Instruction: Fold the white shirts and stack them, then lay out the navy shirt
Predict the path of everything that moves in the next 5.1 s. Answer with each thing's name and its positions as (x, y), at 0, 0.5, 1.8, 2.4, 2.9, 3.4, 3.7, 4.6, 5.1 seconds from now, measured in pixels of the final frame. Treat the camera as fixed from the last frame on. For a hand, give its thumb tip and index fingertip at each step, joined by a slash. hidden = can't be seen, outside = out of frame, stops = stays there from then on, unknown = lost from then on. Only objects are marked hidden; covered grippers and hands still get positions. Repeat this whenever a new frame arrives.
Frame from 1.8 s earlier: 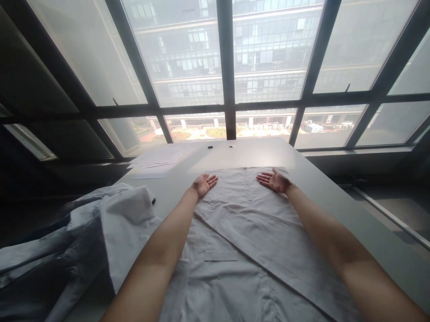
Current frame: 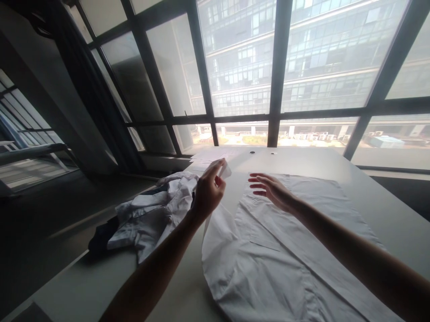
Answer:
white long-sleeved shirt: (302, 246) (298, 231) (300, 248) (303, 253) (300, 249) (299, 249) (296, 249) (293, 249) (291, 247)
left hand: (222, 181)/(225, 161) (322, 255)/(335, 233) (236, 275)/(251, 257) (231, 277)/(249, 268) (239, 217)/(244, 214) (256, 246)/(265, 233) (258, 265)/(269, 246) (256, 248)/(262, 228) (234, 191)/(238, 188)
right hand: (257, 178)/(251, 175) (312, 201)/(305, 190) (348, 218)/(352, 215) (348, 216)/(352, 205) (353, 215)/(359, 206) unknown

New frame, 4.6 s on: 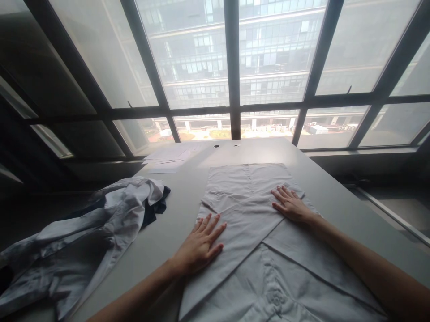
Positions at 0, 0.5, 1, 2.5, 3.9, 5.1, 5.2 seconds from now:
white long-sleeved shirt: (259, 233) (257, 232) (256, 232) (256, 231) (257, 234) (249, 220) (248, 219)
left hand: (222, 245)/(227, 224) (196, 192)/(201, 188) (211, 191)/(209, 192) (220, 190)/(222, 185) (232, 220)/(239, 210) (221, 195)/(222, 186) (220, 191)/(219, 183)
right hand: (273, 202)/(272, 190) (281, 190)/(281, 182) (281, 191)/(281, 183) (289, 185)/(285, 180) (274, 185)/(273, 184) (268, 191)/(269, 183) (266, 190)/(268, 181)

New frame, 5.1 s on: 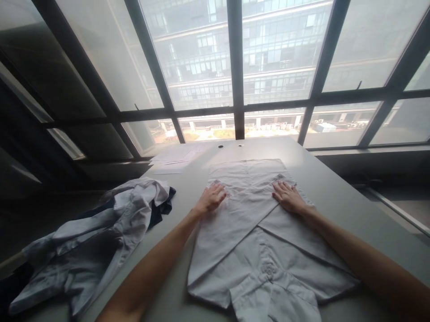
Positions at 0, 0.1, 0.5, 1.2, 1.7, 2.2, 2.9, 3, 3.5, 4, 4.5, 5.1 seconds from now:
left hand: (226, 196)/(226, 188) (225, 193)/(224, 185) (226, 194)/(223, 185) (231, 196)/(224, 186) (236, 189)/(228, 182) (248, 195)/(241, 183) (247, 212)/(248, 200) (242, 203)/(246, 198) (233, 195)/(241, 194) (235, 197)/(242, 198) (239, 202)/(248, 204) (251, 236)/(256, 232)
right hand: (273, 193)/(274, 184) (271, 192)/(273, 183) (258, 192)/(258, 182) (269, 184)/(275, 178) (269, 185)/(275, 178) (269, 184)/(272, 175) (259, 188)/(259, 181) (259, 184)/(256, 180) (291, 173)/(284, 171) (262, 179)/(254, 180) (293, 172)/(286, 169) (274, 193)/(269, 188)

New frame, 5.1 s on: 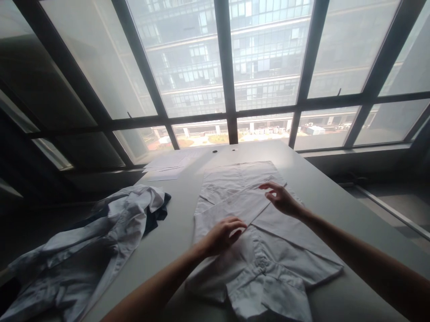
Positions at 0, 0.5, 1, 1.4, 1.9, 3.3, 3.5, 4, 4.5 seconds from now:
white long-sleeved shirt: (249, 221) (247, 216) (242, 203) stops
left hand: (245, 234)/(250, 230) (226, 244)/(231, 225) (226, 231)/(232, 217) (230, 263)/(251, 247) (230, 240)/(229, 247) (246, 251)/(251, 226) (243, 254)/(247, 227) (235, 241)/(243, 222) (243, 257)/(249, 231)
right hand: (265, 192)/(260, 187) (279, 220)/(272, 208) (272, 212)/(263, 204) (281, 243)/(265, 239) (274, 236)/(276, 242) (264, 252)/(255, 226) (266, 251)/(257, 225) (264, 243)/(255, 221) (282, 209)/(274, 203)

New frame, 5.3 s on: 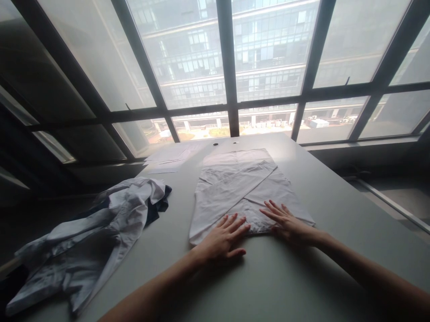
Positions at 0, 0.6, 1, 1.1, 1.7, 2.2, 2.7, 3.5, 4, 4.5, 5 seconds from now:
white long-sleeved shirt: (243, 195) (243, 194) (244, 194) (243, 194) (243, 195) (242, 194) (245, 198) (251, 203) (251, 205) (250, 205) (243, 209)
left hand: (245, 255)/(251, 226) (246, 247)/(249, 221) (222, 208)/(226, 195) (225, 214)/(229, 200) (228, 225)/(233, 210) (226, 226)/(230, 208) (238, 242)/(242, 221) (239, 229)/(244, 219) (249, 189)/(252, 186) (243, 185)/(246, 184) (239, 183)/(239, 174)
right hand: (272, 228)/(260, 211) (262, 244)/(252, 221) (267, 223)/(260, 205) (265, 228)/(257, 211) (268, 223)/(262, 213) (274, 216)/(270, 205) (283, 203)/(279, 205) (312, 191)/(312, 190) (308, 192)/(303, 191) (297, 196)/(289, 191) (287, 222)/(279, 216)

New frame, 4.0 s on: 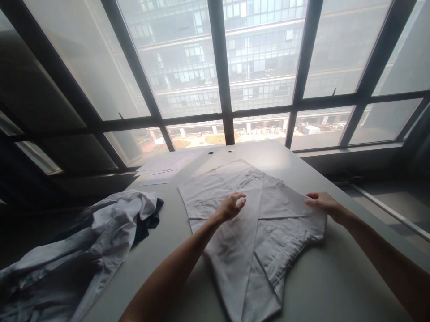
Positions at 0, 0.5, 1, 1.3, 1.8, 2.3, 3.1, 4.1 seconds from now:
white long-sleeved shirt: (247, 217) (245, 217) (239, 222) (240, 223) (234, 227) (226, 235) (221, 233) (224, 229)
left hand: (245, 200)/(247, 197) (239, 196)/(241, 195) (234, 193)/(235, 184) (249, 208)/(252, 198) (251, 219)/(254, 205) (254, 221)/(259, 213) (247, 220)/(251, 205) (250, 222)/(255, 212)
right hand: (304, 201)/(299, 200) (293, 207)/(285, 202) (285, 235)/(276, 228) (282, 209)/(275, 200) (274, 239)/(270, 222) (254, 307)/(240, 284) (263, 195)/(251, 206) (282, 171)/(275, 167)

